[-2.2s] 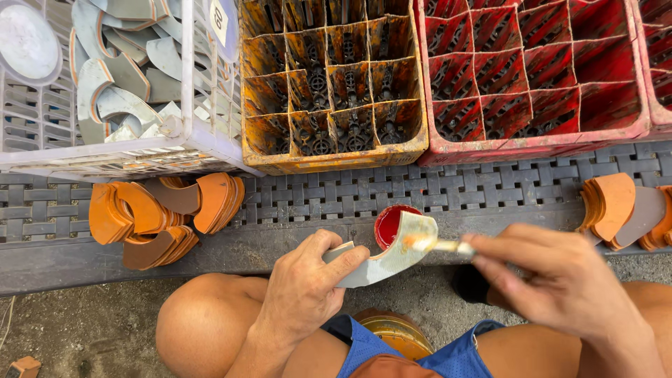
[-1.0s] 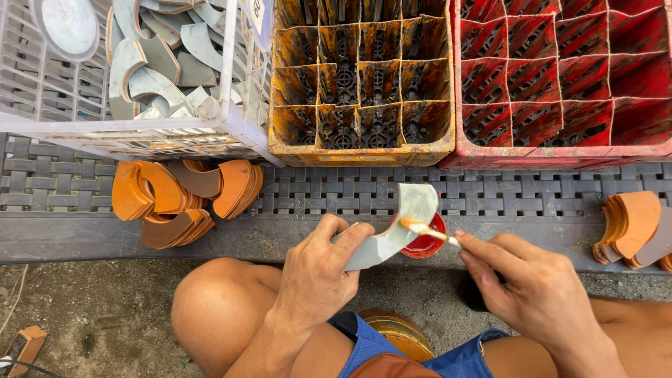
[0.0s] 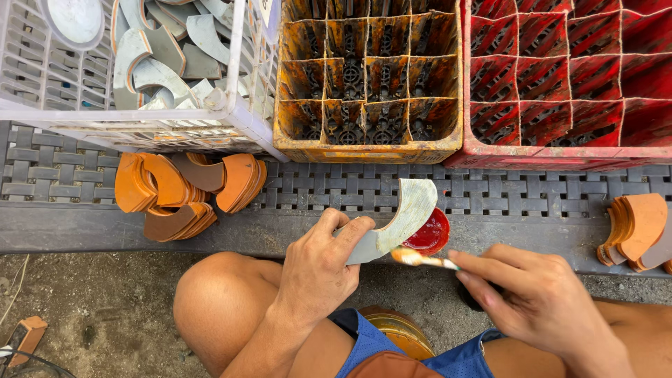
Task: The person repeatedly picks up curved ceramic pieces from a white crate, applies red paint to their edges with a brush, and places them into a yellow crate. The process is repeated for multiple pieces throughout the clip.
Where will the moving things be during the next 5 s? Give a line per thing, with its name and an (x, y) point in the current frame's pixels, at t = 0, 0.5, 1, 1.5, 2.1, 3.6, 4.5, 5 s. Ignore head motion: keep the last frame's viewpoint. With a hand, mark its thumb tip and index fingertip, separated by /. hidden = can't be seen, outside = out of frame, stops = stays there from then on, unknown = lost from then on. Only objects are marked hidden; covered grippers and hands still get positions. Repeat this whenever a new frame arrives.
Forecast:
green and white toothbrush: (448, 264) (428, 254) (487, 219) (499, 236) (630, 198) (592, 203) (546, 212) (529, 213)
curved grey ceramic piece: (395, 230) (391, 228) (400, 244) (404, 253) (214, 40) hidden hidden hidden
left hand: (351, 253)/(368, 223) (347, 254)/(364, 222) (350, 261)/(374, 235) (355, 266)/(376, 245) (241, 106)/(226, 96) outside (284, 3)/outside (286, 2)/outside
right hand: (459, 280)/(446, 253) (444, 271)/(439, 247) (500, 243)/(497, 217) (514, 244)/(511, 217) (632, 218)/(649, 194) (593, 220)/(604, 191) (556, 229)/(560, 202) (537, 233)/(539, 206)

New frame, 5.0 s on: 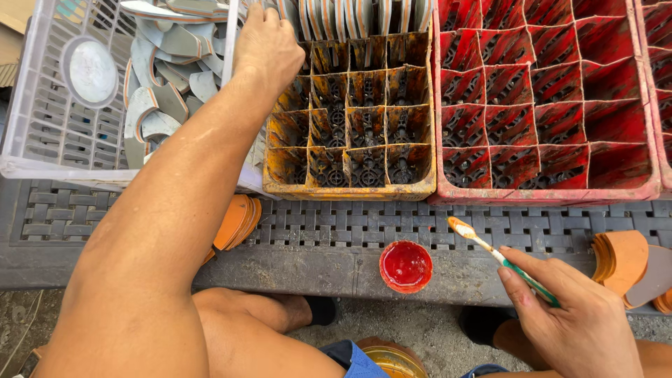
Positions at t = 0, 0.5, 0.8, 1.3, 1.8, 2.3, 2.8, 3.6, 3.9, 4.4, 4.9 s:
green and white toothbrush: (500, 257) (504, 252) (505, 254) (476, 258) (423, 282) (459, 285) (422, 312) (480, 306) (449, 267) (421, 279) (413, 278)
curved grey ceramic piece: (136, 118) (136, 118) (139, 112) (141, 69) (332, 290) (297, 245) (304, 247) (343, 248) (384, 270) (380, 266) (370, 261)
left hand: (273, 62)/(274, 53) (135, 66)/(104, 36) (146, 136)/(123, 127) (150, 102)/(140, 89) (316, 295)/(309, 274) (311, 274)/(301, 233) (315, 272)/(309, 251) (344, 281)/(347, 265) (386, 303)/(391, 289) (382, 304)/(386, 284) (378, 303)/(377, 283)
right hand: (507, 277)/(509, 250) (507, 265)/(512, 248) (506, 265)/(510, 248) (481, 276)/(480, 247) (440, 299)/(429, 275) (462, 310)/(462, 280) (424, 327)/(423, 305) (484, 318)/(467, 298) (456, 296)/(454, 272) (434, 300)/(430, 277) (424, 294)/(427, 269)

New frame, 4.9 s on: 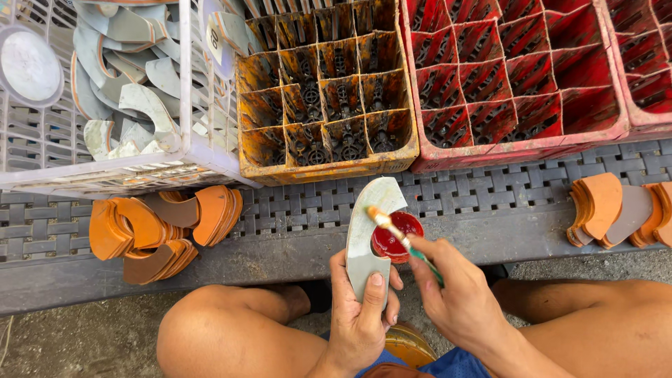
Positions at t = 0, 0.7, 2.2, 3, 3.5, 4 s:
green and white toothbrush: (407, 245) (447, 215) (404, 258) (425, 230) (555, 185) (432, 220)
curved grey ceramic piece: (362, 234) (360, 236) (368, 240) (359, 237) (381, 224) (382, 211)
left hand: (376, 274)/(372, 255) (376, 276)/(369, 254) (378, 277)/(377, 256) (376, 279)/(369, 258) (350, 268)/(350, 232) (357, 247)/(358, 212)
right hand: (420, 259)/(421, 233) (447, 233)/(453, 212) (429, 279)/(413, 248) (425, 250)/(431, 225) (551, 205)/(550, 174) (474, 234)/(437, 208)

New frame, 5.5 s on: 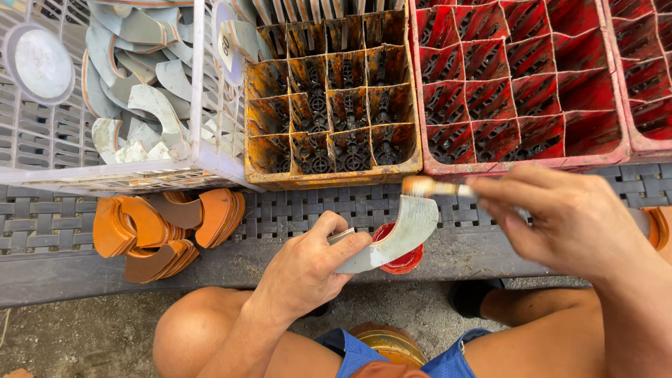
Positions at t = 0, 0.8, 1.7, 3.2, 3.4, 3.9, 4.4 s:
green and white toothbrush: (466, 190) (435, 225) (416, 246) (511, 163) (517, 167) (518, 166) (541, 175)
curved grey ceramic piece: (393, 244) (374, 224) (374, 225) (335, 205) (329, 203) (255, 56) outside
left hand: (350, 272)/(366, 237) (348, 254)/(344, 222) (347, 259)/(343, 225) (340, 230)/(341, 226) (338, 238)/(336, 222) (256, 84)/(230, 81) (269, 40)/(256, 24)
right hand: (487, 209)/(474, 186) (462, 247)/(439, 222) (456, 261)/(423, 231) (521, 177)/(523, 151) (525, 177)/(526, 151) (528, 181)/(527, 154) (550, 195)/(546, 166)

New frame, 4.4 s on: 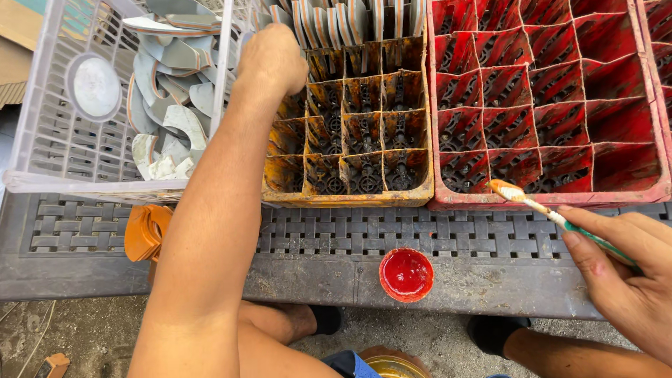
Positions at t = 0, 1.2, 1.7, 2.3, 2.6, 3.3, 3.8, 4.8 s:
green and white toothbrush: (558, 218) (521, 230) (488, 243) (429, 278) (432, 296) (429, 315) (421, 338) (419, 256)
curved grey ceramic piece: (279, 17) (299, 71) stops
curved grey ceramic piece: (191, 125) (191, 125) (202, 123) (316, 278) (324, 262) (326, 266) (321, 263) (357, 274)
left hand: (290, 67)/(279, 52) (175, 86)/(149, 91) (219, 120)/(193, 125) (333, 296)/(335, 267) (342, 293)/(343, 260) (347, 291)/(346, 272) (340, 285)/(340, 270) (365, 307)/(369, 294)
right hand: (566, 241)/(564, 209) (529, 249)/(527, 222) (500, 256)/(496, 231) (446, 297)/(435, 272) (460, 317)/(439, 287) (442, 337)/(432, 305) (436, 347)/(423, 328) (446, 288)/(423, 253)

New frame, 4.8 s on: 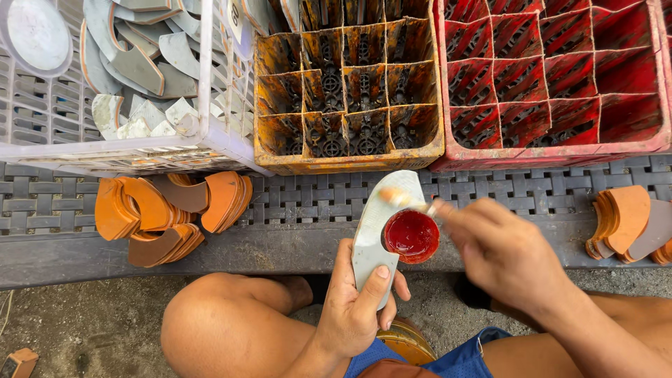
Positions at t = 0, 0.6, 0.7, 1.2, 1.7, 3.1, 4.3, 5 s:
green and white toothbrush: (433, 210) (445, 192) (411, 221) (411, 214) (438, 198) (439, 237) (484, 197) (468, 239)
curved grey ceramic piece: (369, 233) (363, 227) (365, 227) (350, 224) (341, 223) (374, 236) (403, 222) (407, 237)
left hand: (381, 265)/(381, 253) (380, 264)/(378, 255) (382, 265)/(379, 255) (373, 261)/(369, 253) (366, 259)/(363, 251) (382, 267)/(386, 252) (366, 257)/(369, 216) (363, 263)/(377, 228)
right hand: (460, 241)/(437, 206) (445, 226)/(443, 194) (430, 244)/(426, 209) (425, 248)/(422, 213) (440, 233)/(439, 202) (481, 260)/(440, 229) (507, 218)/(501, 192) (495, 251)/(480, 226)

